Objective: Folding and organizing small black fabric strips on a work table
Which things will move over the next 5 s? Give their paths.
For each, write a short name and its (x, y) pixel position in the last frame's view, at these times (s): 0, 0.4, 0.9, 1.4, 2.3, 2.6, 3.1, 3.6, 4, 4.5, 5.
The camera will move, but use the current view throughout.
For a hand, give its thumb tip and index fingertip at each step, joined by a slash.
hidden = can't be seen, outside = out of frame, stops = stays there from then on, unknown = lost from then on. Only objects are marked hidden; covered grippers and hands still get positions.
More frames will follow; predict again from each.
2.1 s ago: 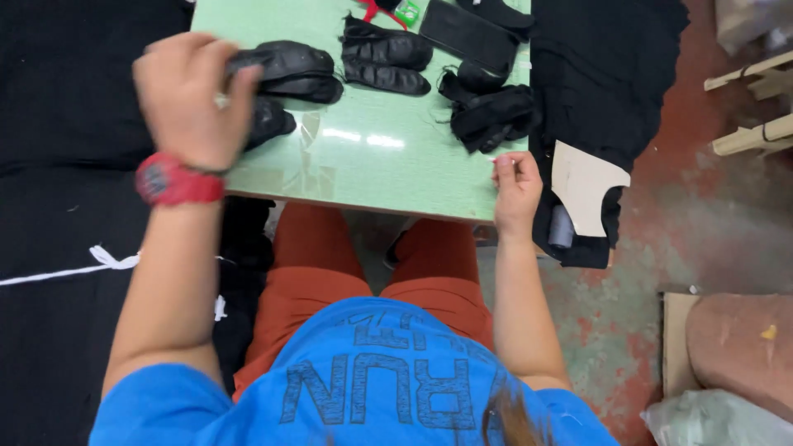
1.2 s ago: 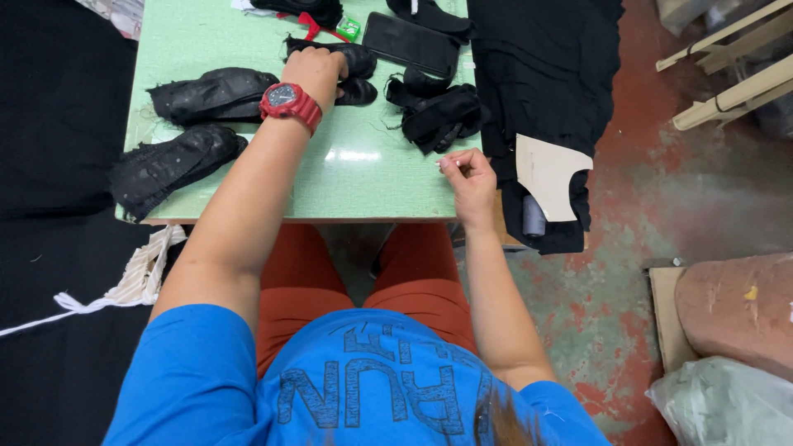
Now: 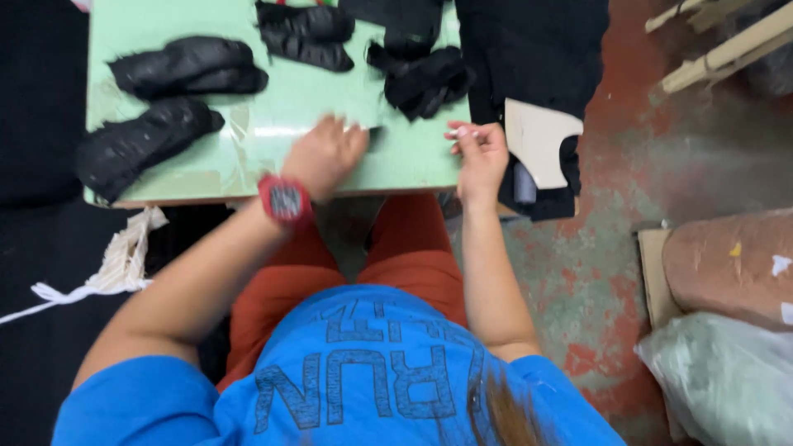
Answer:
black fabric strip with rounded end: (362, 138) (371, 164) (380, 169) (385, 176) (379, 178) (376, 180) (377, 180) (377, 181) (381, 181) (397, 176) (451, 161)
small red and white marking pencil: (461, 133) (395, 173) (459, 159) (449, 174) (437, 172) (442, 173) (447, 168) (443, 164) (441, 161) (437, 157) hidden
left hand: (357, 135)/(360, 139) (392, 210)/(387, 180) (389, 220)/(393, 181) (378, 203)/(379, 181) (361, 186)/(361, 185) (355, 186)/(350, 185) (348, 173)/(332, 184) (349, 172)/(332, 182) (350, 177)/(334, 174) (374, 173)/(362, 181) (419, 160)/(423, 155)
right hand: (460, 128)/(468, 135) (385, 179)/(366, 170) (443, 169)/(429, 149) (424, 186)/(421, 173) (411, 190)/(411, 170) (417, 186)/(413, 179) (419, 181)/(421, 184) (419, 179)/(425, 184) (420, 180)/(422, 170) (418, 182)/(420, 175) (483, 155)/(481, 161)

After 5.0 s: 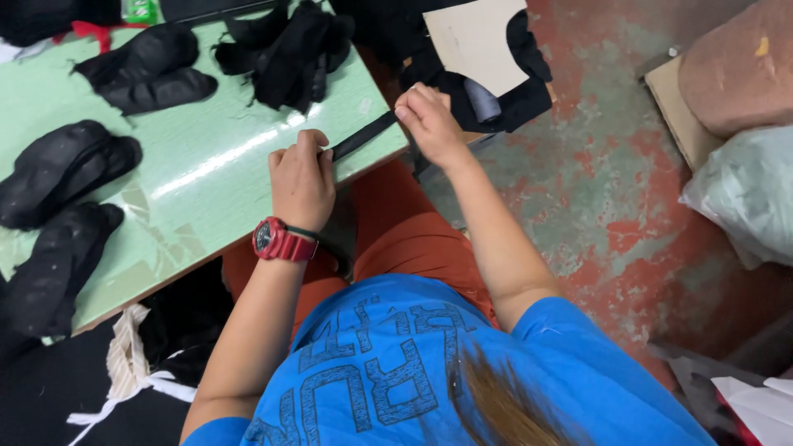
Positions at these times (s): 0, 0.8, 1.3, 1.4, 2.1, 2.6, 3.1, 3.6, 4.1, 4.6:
black fabric strip with rounded end: (361, 136) (377, 128) (314, 168) (290, 183) (257, 172) (239, 179) (246, 179) (241, 183) stops
small red and white marking pencil: hidden hidden hidden hidden hidden hidden (288, 137) (280, 160) (281, 152) (289, 116)
left hand: (326, 152)/(324, 147) (361, 133)/(360, 141) (278, 187)/(278, 173) (255, 200)/(254, 196) (222, 173)/(215, 208) (217, 180)/(197, 169) (312, 209)/(280, 174) (306, 206)/(282, 174) (307, 204)/(282, 173) (245, 234)/(211, 206)
right hand: (396, 109)/(399, 114) (397, 123)/(394, 125) (348, 144)/(359, 142) (323, 156)/(330, 149) (306, 149)/(315, 150) (324, 122)/(290, 110) (283, 143)/(285, 137) (274, 158)/(280, 159) (266, 161)/(287, 158) (288, 124)/(281, 110)

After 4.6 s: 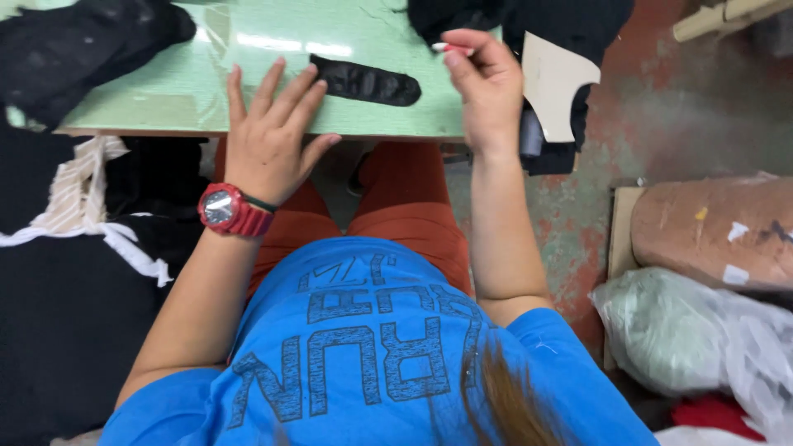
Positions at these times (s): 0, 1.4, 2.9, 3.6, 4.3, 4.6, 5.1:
small red and white marking pencil: (454, 48) (365, 76) (423, 60) (466, 62) (399, 83) (471, 62) (513, 64)
left hand: (342, 133)/(323, 85) (339, 137)/(329, 93) (342, 136)/(332, 90) (356, 88)/(346, 60) (399, 144)/(405, 102) (404, 144)/(405, 103) (372, 72)/(357, 65)
right hand: (447, 54)/(450, 37) (358, 71)/(370, 79) (418, 59)/(408, 64) (460, 57)/(455, 65) (394, 80)/(411, 90) (468, 54)/(468, 67) (517, 57)/(500, 77)

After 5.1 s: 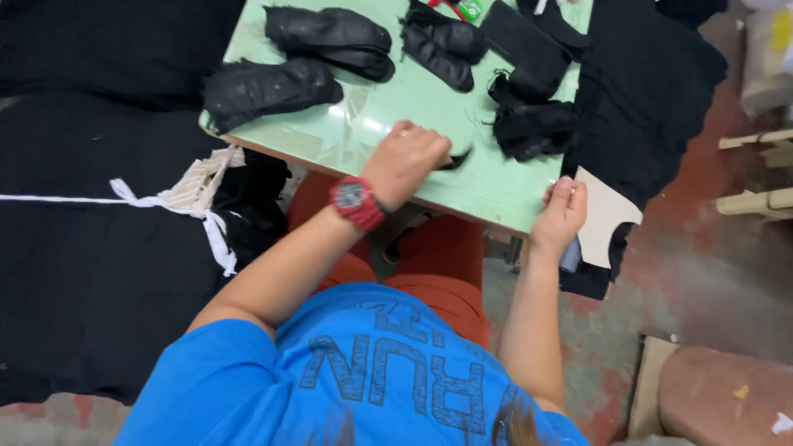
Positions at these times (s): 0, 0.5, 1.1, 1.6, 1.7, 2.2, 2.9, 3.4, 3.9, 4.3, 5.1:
black fabric strip with rounded end: (451, 160) (266, 80) (263, 87) stops
black fabric strip with rounded end: (439, 62) (439, 62) (458, 81) (511, 181) (504, 180) (488, 187) (473, 195) (471, 194) (479, 197) (489, 203) (521, 200)
small red and white marking pencil: (565, 183) (557, 187) (566, 180) (518, 173) (520, 181) (543, 209) (534, 202) (538, 200) (518, 188) (535, 193) (570, 203)
left hand: (455, 158)/(445, 150) (274, 71)/(259, 43) (455, 78)/(455, 59) (484, 167)/(475, 175) (480, 172)/(472, 174) (454, 197)/(452, 194) (437, 191)/(428, 186) (441, 187)/(417, 180) (446, 185)/(441, 188) (460, 192)/(453, 184) (475, 188)/(463, 167)
right hand: (570, 178)/(553, 191) (561, 180)/(547, 190) (562, 182)/(565, 171) (484, 181)/(488, 172) (490, 183)/(495, 180) (502, 216)/(515, 197) (501, 208)/(506, 208) (499, 206)/(504, 211) (480, 204)/(488, 207) (478, 211)/(470, 197) (541, 207)/(538, 212)

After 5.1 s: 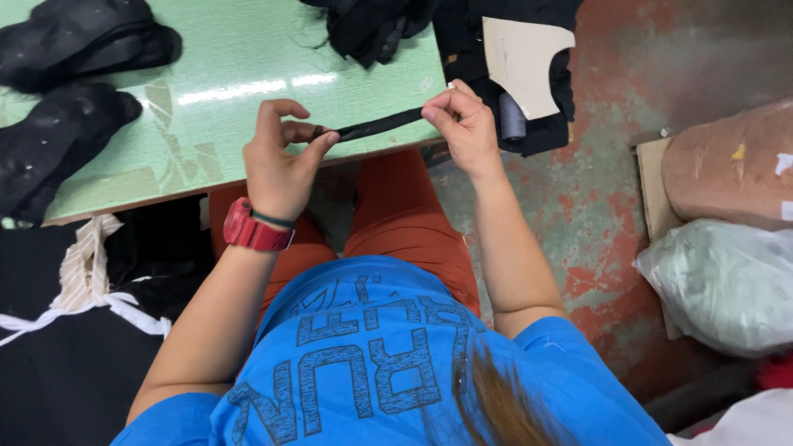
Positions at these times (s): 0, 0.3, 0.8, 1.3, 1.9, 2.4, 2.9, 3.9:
black fabric strip with rounded end: (372, 126) (410, 114) (431, 108) (386, 119) (317, 136) (310, 130) stops
small red and white marking pencil: (451, 87) (486, 80) hidden hidden hidden hidden (371, 99) (388, 61)
left hand: (333, 132)/(303, 118) (375, 119)/(372, 115) (416, 112)/(412, 107) (473, 122)/(468, 113) (287, 161)/(277, 131) (263, 121)/(253, 128) (354, 177)/(335, 133) (352, 181)/(325, 127)
right hand: (423, 108)/(425, 114) (451, 97)/(463, 106) (459, 109)/(459, 114) (447, 133)/(449, 128) (351, 139)/(352, 95) (350, 109)/(366, 114) (370, 102)/(376, 98) (389, 55)/(386, 56)

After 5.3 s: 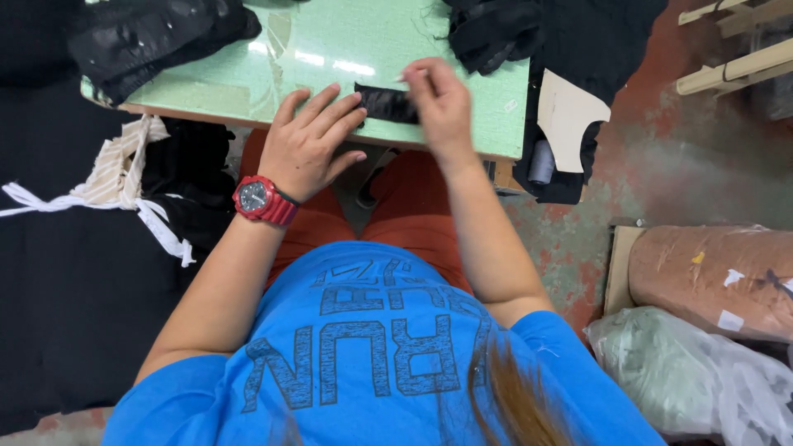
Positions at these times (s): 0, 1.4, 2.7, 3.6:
small red and white marking pencil: (411, 76) (410, 103) hidden hidden
right hand: (409, 72)/(403, 76) (410, 103)/(406, 103) (394, 106)/(403, 106) (423, 108)/(431, 111)

